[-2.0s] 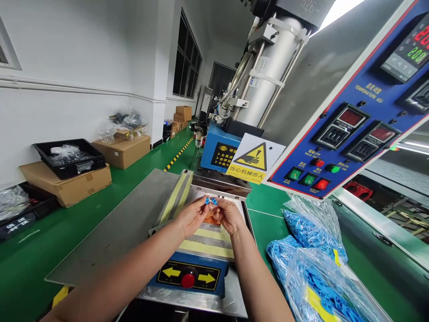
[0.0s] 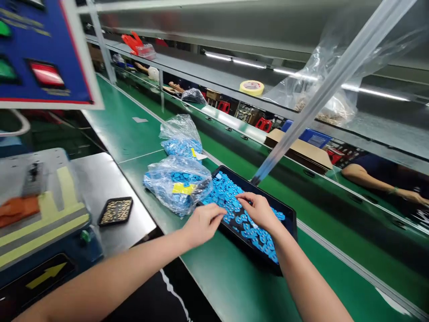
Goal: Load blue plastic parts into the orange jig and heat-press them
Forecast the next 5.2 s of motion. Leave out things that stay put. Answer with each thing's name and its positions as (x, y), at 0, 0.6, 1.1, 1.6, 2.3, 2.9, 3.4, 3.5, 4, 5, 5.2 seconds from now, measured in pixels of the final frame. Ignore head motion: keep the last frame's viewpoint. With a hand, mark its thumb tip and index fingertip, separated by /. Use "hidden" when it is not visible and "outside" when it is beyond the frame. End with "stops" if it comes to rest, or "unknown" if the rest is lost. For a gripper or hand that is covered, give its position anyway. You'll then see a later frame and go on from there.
small blue plastic part: hidden hidden (149, 222) hidden hidden outside outside outside outside outside outside
small blue plastic part: hidden hidden hidden (105, 227) (37, 220) (36, 220) outside outside outside stops
right hand: (239, 200)/(233, 199) (177, 167)/(179, 167) (183, 186)/(181, 187) (100, 224)/(82, 223) (3, 230)/(7, 232) (6, 218)/(25, 220) outside outside outside (104, 192)/(104, 191) (111, 210)/(100, 210)

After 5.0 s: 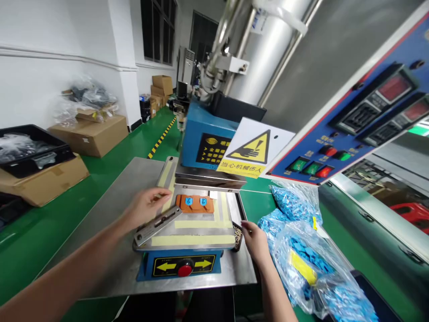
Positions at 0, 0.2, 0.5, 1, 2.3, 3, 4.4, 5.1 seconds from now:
tiny metal insert: hidden hidden hidden hidden hidden (246, 229) (188, 221) hidden
tiny metal insert: hidden hidden hidden hidden hidden (246, 230) (211, 219) (206, 209)
left hand: (171, 196)/(173, 195) (181, 206)/(185, 202) (200, 230)/(207, 204) (201, 232)/(207, 205) (197, 278)/(212, 269) (244, 235)/(246, 229) (183, 224)/(187, 224) (186, 197)/(191, 202)
right hand: (242, 226)/(237, 221) (235, 241)/(226, 231) (233, 241)/(224, 232) (230, 237)/(221, 228) (231, 237)/(227, 234) (247, 234)/(246, 231) (215, 220)/(214, 215) (207, 212)/(209, 212)

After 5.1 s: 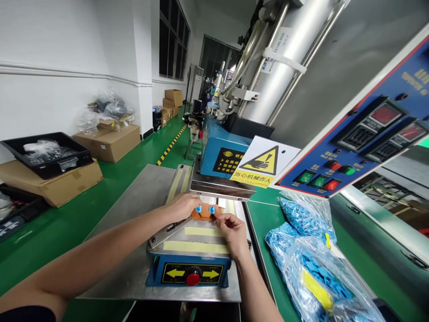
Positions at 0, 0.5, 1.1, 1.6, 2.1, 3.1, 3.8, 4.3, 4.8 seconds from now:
tiny metal insert: (215, 216) (214, 208) (212, 208) (211, 207) (214, 207) (212, 208) (212, 208) hidden hidden
left hand: (196, 204)/(201, 209) (195, 203)/(201, 210) (196, 205)/(203, 208) (196, 205)/(204, 208) (196, 205)/(203, 207) (197, 205)/(202, 207) (196, 204)/(200, 209) (185, 203)/(188, 205) (185, 225)/(186, 223)
right hand: (216, 220)/(218, 220) (216, 208)/(214, 209) (218, 208)/(211, 210) (219, 211)/(209, 212) (218, 211)/(214, 209) (216, 214)/(208, 211) (219, 213)/(210, 208) (249, 227)/(244, 220) (236, 247)/(229, 244)

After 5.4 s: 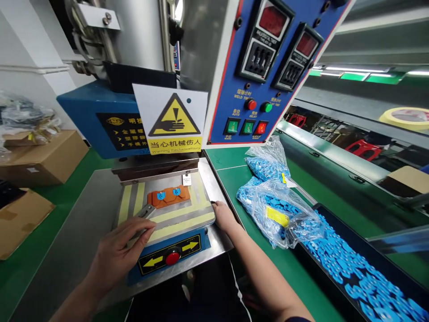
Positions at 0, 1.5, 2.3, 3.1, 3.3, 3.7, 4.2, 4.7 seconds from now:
tiny metal insert: hidden hidden (197, 213) (164, 219) (147, 211) (157, 193) hidden hidden
tiny metal insert: hidden hidden (199, 214) (183, 210) (181, 199) (175, 189) hidden hidden
left hand: (151, 233)/(155, 228) (179, 239)/(186, 236) (191, 217)/(201, 212) (159, 221)/(165, 220) (144, 215)/(150, 216) (155, 194)/(160, 197) (158, 193)/(163, 197) (154, 194)/(161, 199)
right hand: (215, 211)/(211, 211) (218, 214)/(214, 212) (199, 214)/(200, 210) (184, 210)/(185, 206) (182, 202)/(183, 199) (178, 190)/(174, 192) (179, 190)/(171, 192) (180, 193)/(169, 191)

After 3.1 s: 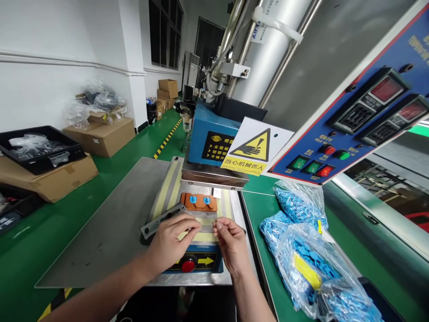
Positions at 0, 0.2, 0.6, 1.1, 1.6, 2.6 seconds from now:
tiny metal insert: (200, 226) (186, 212) (193, 197) hidden hidden hidden
tiny metal insert: (215, 224) (214, 212) (208, 199) hidden hidden hidden
left hand: (196, 227)/(201, 228) (183, 215)/(187, 218) (191, 197)/(194, 202) (193, 197)/(195, 202) (190, 197)/(193, 204) (179, 191)/(184, 192)
right hand: (217, 224)/(217, 220) (215, 215)/(215, 212) (211, 202)/(206, 202) (211, 201)/(202, 200) (211, 204)/(202, 199) (234, 221)/(230, 210)

